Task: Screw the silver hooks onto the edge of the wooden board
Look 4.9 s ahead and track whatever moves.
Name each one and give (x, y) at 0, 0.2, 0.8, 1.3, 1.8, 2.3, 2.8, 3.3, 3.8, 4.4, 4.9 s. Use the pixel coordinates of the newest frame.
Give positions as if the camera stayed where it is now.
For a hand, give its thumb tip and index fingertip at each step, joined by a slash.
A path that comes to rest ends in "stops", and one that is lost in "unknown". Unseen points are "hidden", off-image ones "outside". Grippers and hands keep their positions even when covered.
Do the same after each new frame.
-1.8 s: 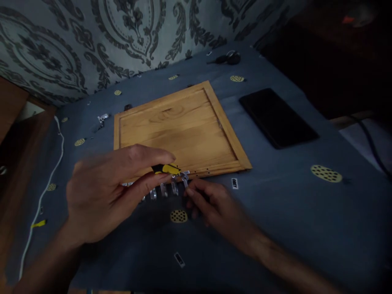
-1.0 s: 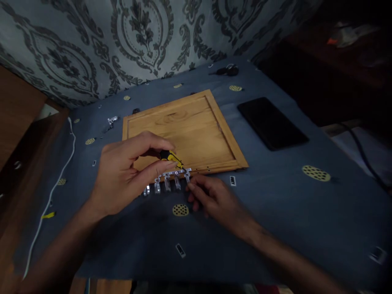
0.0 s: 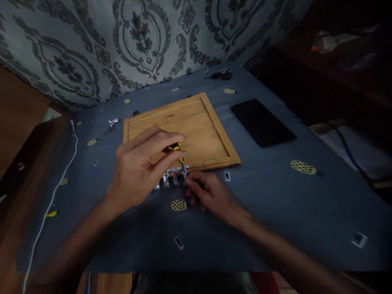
left hand: (184, 150)/(190, 144) (185, 149)/(194, 145) (194, 145)/(203, 142) (193, 150)/(190, 144) (186, 147)/(190, 141) (186, 148)/(193, 144) (184, 149)/(189, 147) (192, 153)/(193, 145) (190, 150)/(189, 144) (179, 138)/(187, 136) (205, 118)/(205, 121)

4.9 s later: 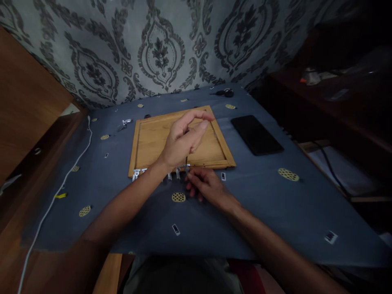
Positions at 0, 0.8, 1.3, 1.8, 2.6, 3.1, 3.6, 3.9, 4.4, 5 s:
yellow and black screwdriver: (187, 152) (186, 153) (185, 154) (183, 153) (185, 154) (185, 154) (184, 156) (186, 153) (185, 156) (186, 162)
left hand: (210, 120)/(210, 123) (202, 109)/(208, 122) (196, 109)/(197, 120) (196, 109)/(200, 125) (202, 115)/(208, 124) (201, 110)/(204, 126) (197, 108)/(198, 123) (207, 108)/(210, 129) (203, 106)/(204, 126) (204, 111)/(206, 123)

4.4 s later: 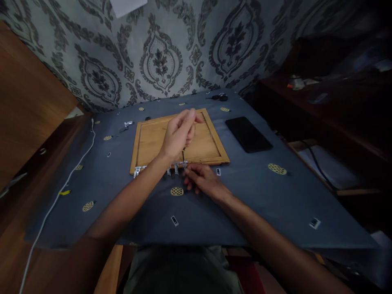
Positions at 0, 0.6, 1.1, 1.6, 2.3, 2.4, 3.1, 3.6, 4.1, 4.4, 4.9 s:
yellow and black screwdriver: (183, 149) (184, 156) (183, 153) (184, 150) (185, 151) (184, 158) (185, 149) (184, 158) (183, 152) stops
left hand: (197, 106)/(199, 124) (198, 110)/(201, 121) (194, 110)/(196, 120) (201, 114)/(203, 125) (201, 113)/(203, 127) (201, 113)/(201, 126) (203, 112)/(206, 122) (199, 110)/(200, 125) (194, 109)/(197, 121) (195, 107)/(198, 126) (196, 113)/(197, 124)

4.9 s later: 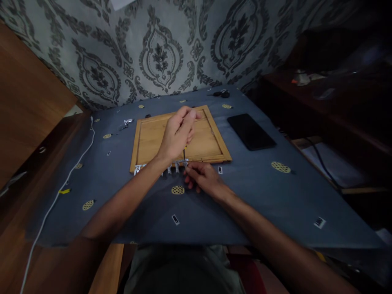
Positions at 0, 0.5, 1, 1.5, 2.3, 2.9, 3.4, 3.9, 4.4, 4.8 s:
left hand: (197, 109)/(199, 121) (198, 102)/(202, 123) (197, 106)/(199, 125) (204, 108)/(200, 125) (200, 102)/(198, 122) (207, 95)/(203, 123) (205, 105)/(204, 123) (200, 98)/(198, 129) (200, 102)/(199, 126) (206, 108)/(203, 128)

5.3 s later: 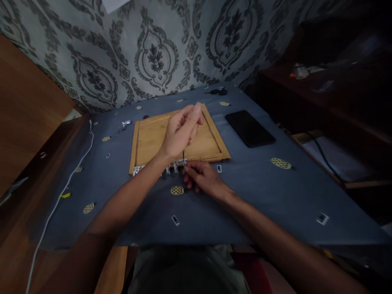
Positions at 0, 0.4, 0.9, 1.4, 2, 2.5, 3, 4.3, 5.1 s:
yellow and black screwdriver: (184, 150) (183, 149) (182, 150) (182, 148) (175, 144) (179, 148) (180, 149) (184, 152) (184, 145)
left hand: (201, 99)/(200, 125) (200, 106)/(197, 129) (191, 99)/(195, 128) (202, 102)/(196, 135) (167, 85)/(180, 121) (173, 97)/(184, 125) (177, 104)/(184, 127) (198, 105)/(195, 127) (211, 110)/(197, 136)

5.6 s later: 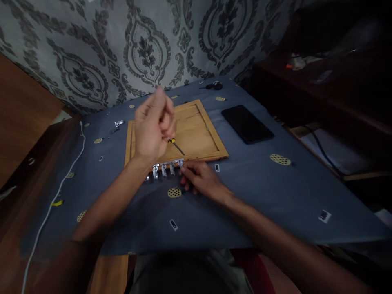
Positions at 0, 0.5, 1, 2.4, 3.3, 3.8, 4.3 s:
yellow and black screwdriver: (173, 141) (158, 156) (95, 158) (156, 132) stops
left hand: (165, 78)/(170, 115) (156, 113)/(161, 139) (76, 143)/(84, 147) (114, 141)/(111, 138) (113, 142)/(117, 143) (172, 157)/(172, 160) (179, 160)/(178, 164)

